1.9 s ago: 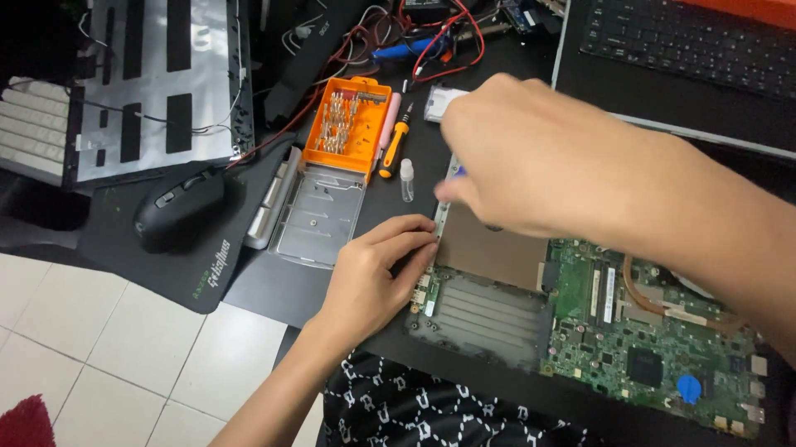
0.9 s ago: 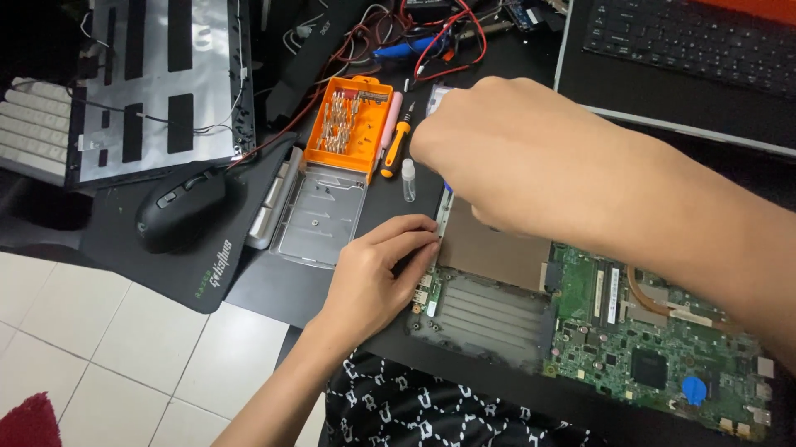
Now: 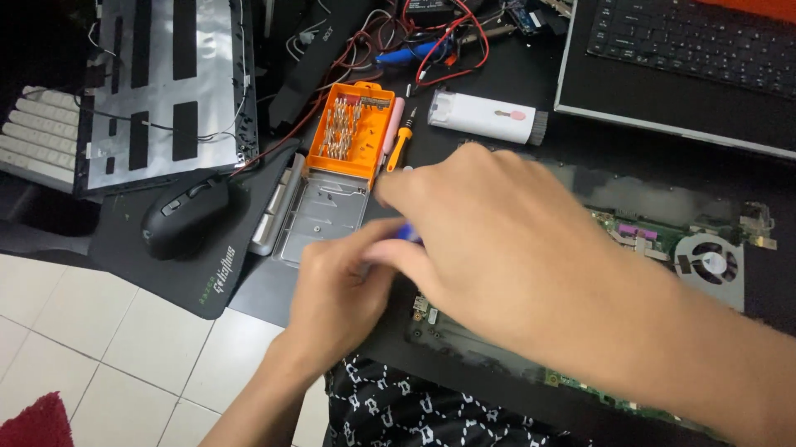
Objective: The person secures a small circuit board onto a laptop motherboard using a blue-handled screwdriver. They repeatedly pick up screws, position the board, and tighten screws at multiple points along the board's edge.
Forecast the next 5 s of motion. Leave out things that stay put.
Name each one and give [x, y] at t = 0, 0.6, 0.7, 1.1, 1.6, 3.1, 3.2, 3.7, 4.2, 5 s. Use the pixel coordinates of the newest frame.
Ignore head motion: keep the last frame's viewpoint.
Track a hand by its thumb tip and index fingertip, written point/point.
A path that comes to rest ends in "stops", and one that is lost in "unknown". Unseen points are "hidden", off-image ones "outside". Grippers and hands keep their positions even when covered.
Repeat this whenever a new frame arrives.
blue-handled screwdriver: [405, 233] [248, 186] [252, 187] [255, 190] [253, 190] [380, 235] [379, 241] [393, 247] [390, 248] [388, 251]
left hand: [385, 254]/[406, 240] [290, 198]/[293, 194] [290, 199]/[293, 197] [294, 202]/[297, 197] [294, 202]/[296, 197] [441, 247]/[447, 241] [446, 253]/[454, 247] [466, 262]/[472, 252] stops
right hand: [374, 252]/[423, 235] [473, 246]/[451, 228] [470, 246]/[457, 239] [461, 252]/[455, 248] [460, 255]/[454, 251] [471, 270]/[458, 265] [481, 267]/[461, 270] [497, 263]/[471, 293] [492, 259]/[478, 298] [504, 249]/[477, 293]

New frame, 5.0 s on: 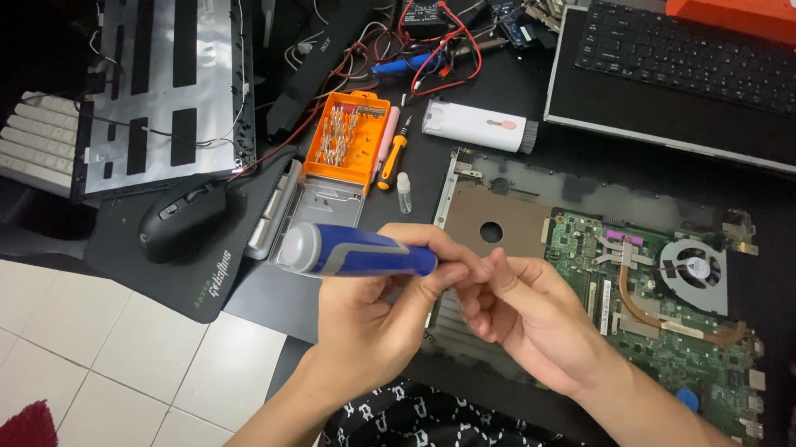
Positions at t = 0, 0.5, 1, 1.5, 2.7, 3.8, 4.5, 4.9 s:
blue-handled screwdriver: [383, 256] [383, 258] [379, 245] [464, 119] [462, 115] [459, 127] [465, 120] [461, 128]
left hand: [454, 268]/[460, 258] [453, 269]/[459, 258] [449, 254]/[451, 245] [467, 158]/[471, 156] [465, 149]/[463, 143] [467, 156]/[466, 156] [473, 158]/[454, 170] [471, 159]/[459, 169]
right hand: [496, 255]/[470, 298] [498, 257]/[470, 298] [524, 231]/[467, 269] [517, 108]/[525, 36] [463, 97]/[432, 63] [459, 113]/[427, 87] [428, 109]/[489, 104] [442, 92]/[455, 88]

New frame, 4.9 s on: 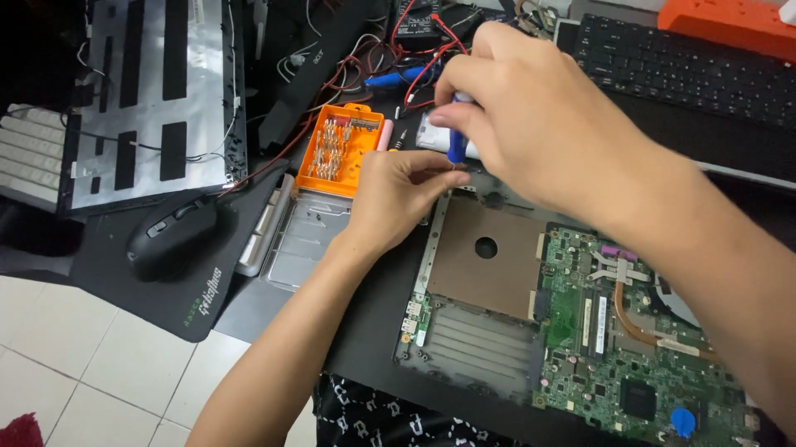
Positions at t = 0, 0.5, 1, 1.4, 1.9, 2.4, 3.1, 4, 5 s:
blue-handled screwdriver: [458, 143] [462, 156] [456, 159] [457, 156] [458, 154] [459, 151] [461, 148] hidden [453, 162]
left hand: [468, 173]/[456, 182] [468, 175]/[463, 179] [462, 173]/[461, 175] [462, 171]/[458, 181] [462, 172]/[466, 175] [440, 181]/[432, 184] [440, 199]/[429, 205] stops
right hand: [438, 109]/[451, 104] [441, 134]/[440, 129] [444, 137]/[447, 128] [454, 150]/[446, 131] [483, 152]/[496, 160] [477, 158]/[514, 152] [467, 160]/[508, 146] [464, 164]/[502, 146] [481, 134]/[481, 131]

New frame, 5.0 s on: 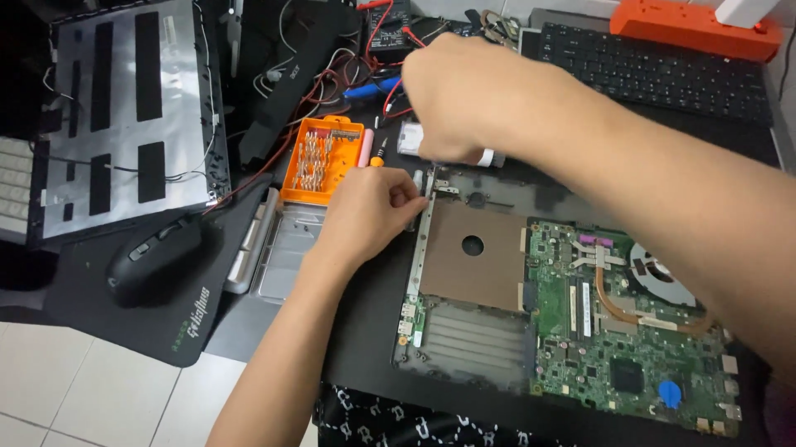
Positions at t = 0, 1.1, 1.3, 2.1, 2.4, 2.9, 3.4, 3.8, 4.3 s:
blue-handled screwdriver: [435, 168] hidden hidden hidden hidden [493, 161] [480, 305] [229, 190] [241, 191]
left hand: [423, 205]/[411, 210] [425, 206]/[413, 211] [425, 203]/[400, 215] [426, 203]/[419, 208] [416, 208]/[412, 213] [377, 212]/[385, 210] [480, 300]/[494, 282] [271, 193]/[284, 210] [285, 186]/[293, 193]
right hand: [460, 140]/[459, 137] [435, 158]/[412, 145] [447, 147]/[425, 139] [431, 162]/[428, 123] [419, 163]/[409, 137] [453, 182]/[475, 182] [473, 346]/[494, 260] [477, 375]/[471, 336] [501, 370]/[465, 356]

